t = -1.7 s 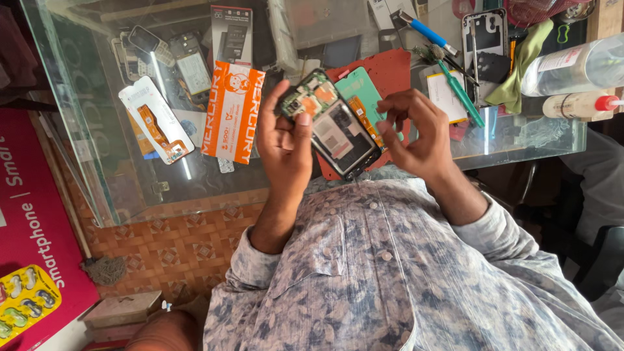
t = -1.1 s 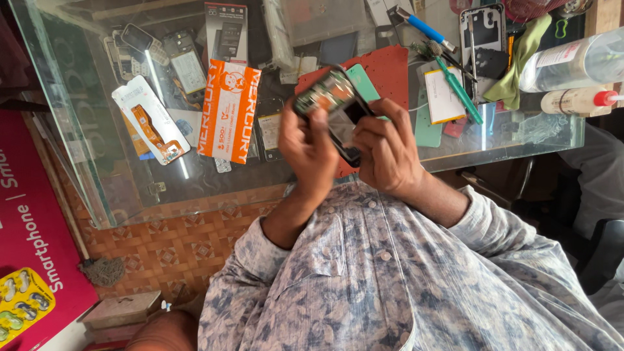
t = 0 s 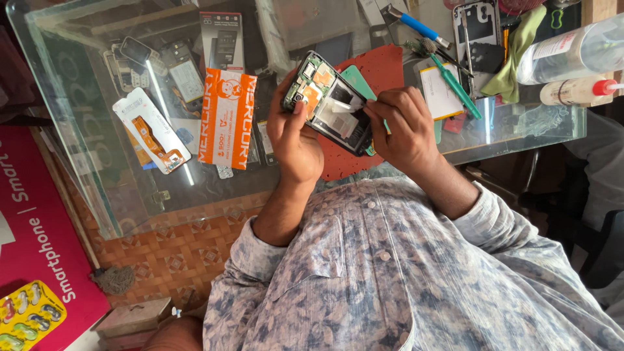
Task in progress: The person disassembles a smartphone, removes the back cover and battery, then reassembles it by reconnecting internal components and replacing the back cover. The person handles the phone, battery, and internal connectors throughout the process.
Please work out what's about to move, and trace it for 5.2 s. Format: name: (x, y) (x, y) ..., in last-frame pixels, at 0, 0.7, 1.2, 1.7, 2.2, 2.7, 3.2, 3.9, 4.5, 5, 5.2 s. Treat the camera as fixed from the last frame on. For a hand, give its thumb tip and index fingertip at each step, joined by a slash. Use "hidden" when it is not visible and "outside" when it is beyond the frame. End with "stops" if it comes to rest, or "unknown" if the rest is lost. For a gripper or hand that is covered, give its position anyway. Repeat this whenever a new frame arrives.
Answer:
black smartphone chassis: (330, 104) (326, 113) (334, 104) (340, 102) (339, 103) (346, 100) (346, 106) (346, 109) (322, 98) (341, 108) (354, 107)
green and copper phone motherboard: (310, 87) (307, 101) (331, 82) (336, 81) (328, 86) (340, 82) (338, 94) (337, 102) (298, 91) (322, 85) (341, 78)
left hand: (299, 102)/(298, 68) (303, 106)/(334, 81) (331, 86)/(352, 75) (326, 93)/(358, 76) (313, 100)/(352, 76) (321, 98)/(359, 77) (308, 120)/(360, 86) (309, 135)/(357, 83) (259, 121)/(319, 69) (272, 89)/(342, 68) (298, 85)/(340, 65)
right hand: (370, 108)/(372, 104) (367, 109)/(372, 105) (354, 126)/(368, 116) (363, 117)/(370, 110) (369, 117)/(377, 119) (372, 117)/(373, 109) (369, 127)/(382, 127) (361, 129)/(377, 132) (356, 151)/(364, 152) (376, 126)/(374, 107) (380, 115)/(378, 110)

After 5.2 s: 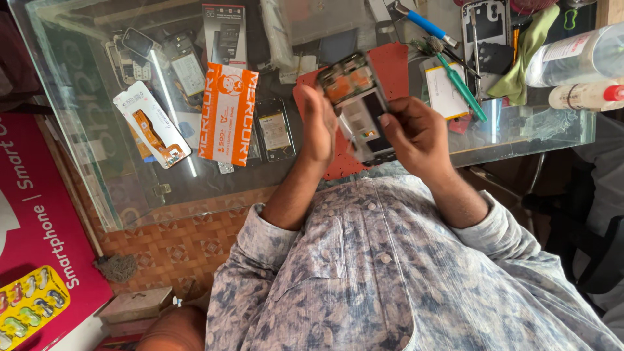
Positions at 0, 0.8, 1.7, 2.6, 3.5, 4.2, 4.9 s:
black smartphone chassis: (359, 109) (392, 88) (377, 89) (325, 119) (286, 135) (301, 138) (314, 129)
green-backed display panel: (382, 97) (382, 97) (382, 97) (382, 97) (360, 112) (377, 104) (389, 114)
green and copper phone motherboard: (346, 80) (392, 51) (375, 54) hidden hidden hidden hidden
left hand: (303, 87)/(346, 67) (371, 126)/(369, 122) (394, 132)/(385, 99) (321, 121)/(310, 93) (277, 150)/(271, 113) (267, 145)/(280, 97) (307, 146)/(295, 101)
right hand: (385, 118)/(383, 113) (409, 105)/(416, 107) (400, 103)/(406, 106) (359, 145)/(369, 124) (370, 125)/(384, 107) (386, 110)/(391, 106) (398, 155)/(405, 89)

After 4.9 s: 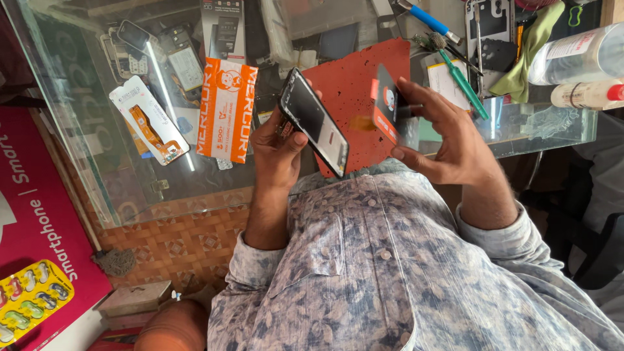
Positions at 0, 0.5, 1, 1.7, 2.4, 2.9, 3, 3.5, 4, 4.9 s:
black smartphone chassis: (314, 124) (327, 128) (337, 131) (347, 129) (353, 127) (354, 131) (355, 130) (358, 118) (363, 117) (359, 130)
green-backed display panel: (392, 107) (385, 128) (373, 129) (378, 123) (361, 125) (356, 131) (355, 130) hidden hidden hidden
green and copper phone motherboard: hidden hidden hidden (319, 134) (327, 134) (330, 138) (331, 138) (330, 134) (330, 131) (358, 104)
left hand: (306, 140)/(295, 95) (317, 152)/(307, 101) (333, 155)/(320, 100) (340, 141)/(333, 102) (351, 141)/(340, 100) (358, 147)/(350, 108) (357, 145)/(348, 106) (347, 120)/(335, 86) (318, 133)/(310, 101) (322, 101)/(323, 69)
right hand: (399, 151)/(406, 84) (393, 176)/(393, 111) (381, 174)/(381, 111) (381, 149)/(375, 102) (364, 156)/(363, 107) (361, 170)/(363, 113) (359, 169)/(358, 110) (368, 142)/(367, 106) (375, 139)/(376, 100) (373, 151)/(370, 116)

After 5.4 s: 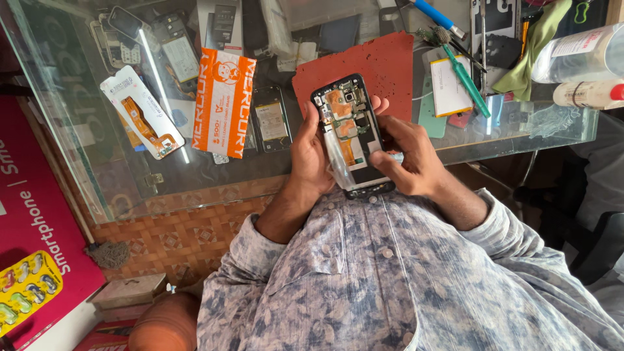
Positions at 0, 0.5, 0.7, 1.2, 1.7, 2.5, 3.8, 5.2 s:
black smartphone chassis: (353, 136) (355, 129) (353, 131) (363, 144) (365, 143) (368, 142) (369, 144) (367, 149)
green and copper phone motherboard: (343, 108) (355, 109) (361, 109) (367, 97) (363, 108) (369, 111) (368, 114) (367, 118)
left hand: (304, 99)/(364, 90) (313, 106)/(362, 88) (313, 106)/(356, 88) (355, 122)/(374, 95) (355, 138)/(368, 102) (360, 141)/(372, 100) (364, 141)/(375, 101) (353, 123)/(372, 110)
right hand: (375, 155)/(367, 126) (350, 135)/(383, 95) (367, 127)/(386, 104) (392, 97)/(396, 78) (387, 105)/(390, 96) (391, 108)/(391, 94) (392, 107)/(389, 96) (394, 111)/(382, 98)

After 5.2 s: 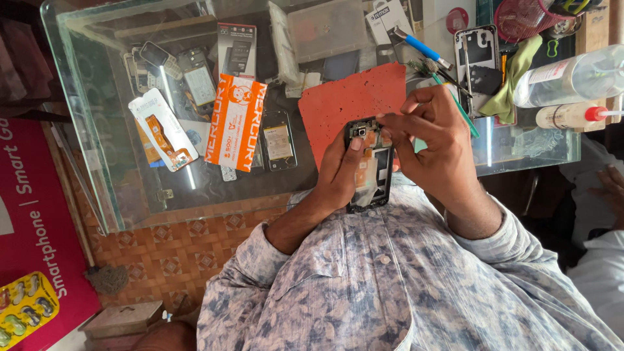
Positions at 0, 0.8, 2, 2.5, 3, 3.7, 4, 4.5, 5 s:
black smartphone chassis: (370, 164) (367, 158) (372, 157) (371, 158) (375, 159) (377, 159) (379, 158) (387, 160) (391, 163)
green and copper phone motherboard: (370, 136) (366, 130) (374, 133) (374, 131) (378, 137) (381, 136) (383, 139) (389, 156) (392, 162)
left hand: (356, 140)/(374, 129) (349, 136)/(365, 125) (354, 142)/(368, 125) (361, 152)/(368, 126) (371, 158)/(373, 129) (371, 158)/(374, 132) (375, 159)/(376, 135) (377, 172)/(382, 143) (380, 177)/(387, 146)
right hand: (393, 129)/(383, 117) (387, 128)/(396, 101) (388, 137)/(393, 126) (376, 146)/(386, 117) (381, 153)/(392, 124) (384, 157)/(398, 120) (386, 157)/(398, 124) (389, 170)/(407, 137) (390, 170)/(406, 141)

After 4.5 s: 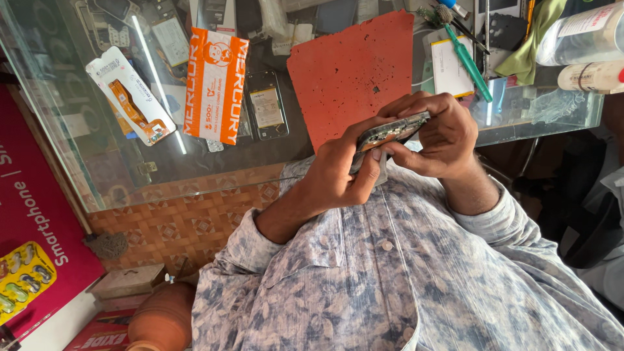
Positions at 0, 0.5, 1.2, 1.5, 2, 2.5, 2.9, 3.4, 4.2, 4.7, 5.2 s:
black smartphone chassis: (388, 139) (392, 142) (402, 153) (405, 152) (397, 156) (407, 162) (404, 154) (393, 146) (389, 141) (383, 140) (353, 116)
green and copper phone motherboard: (390, 135) (393, 141) (402, 156) hidden hidden hidden hidden (393, 142) (392, 130) (387, 119) (339, 83)
left hand: (376, 152)/(383, 120) (380, 158)/(388, 123) (386, 169)/(395, 138) (385, 171)/(398, 137) (380, 173)/(392, 140) (382, 181)/(398, 147) (382, 177)/(394, 142) (373, 158)/(385, 124) (368, 152)/(381, 118) (363, 155)/(370, 111) (349, 126)/(335, 79)
right hand: (390, 150)/(411, 112) (391, 150)/(410, 117) (396, 165)/(418, 129) (396, 162)/(418, 129) (392, 165)/(413, 130) (400, 173)/(424, 137) (393, 172)/(422, 133) (389, 160)/(411, 117) (383, 145)/(406, 107) (375, 135)/(398, 100) (358, 148)/(382, 123)

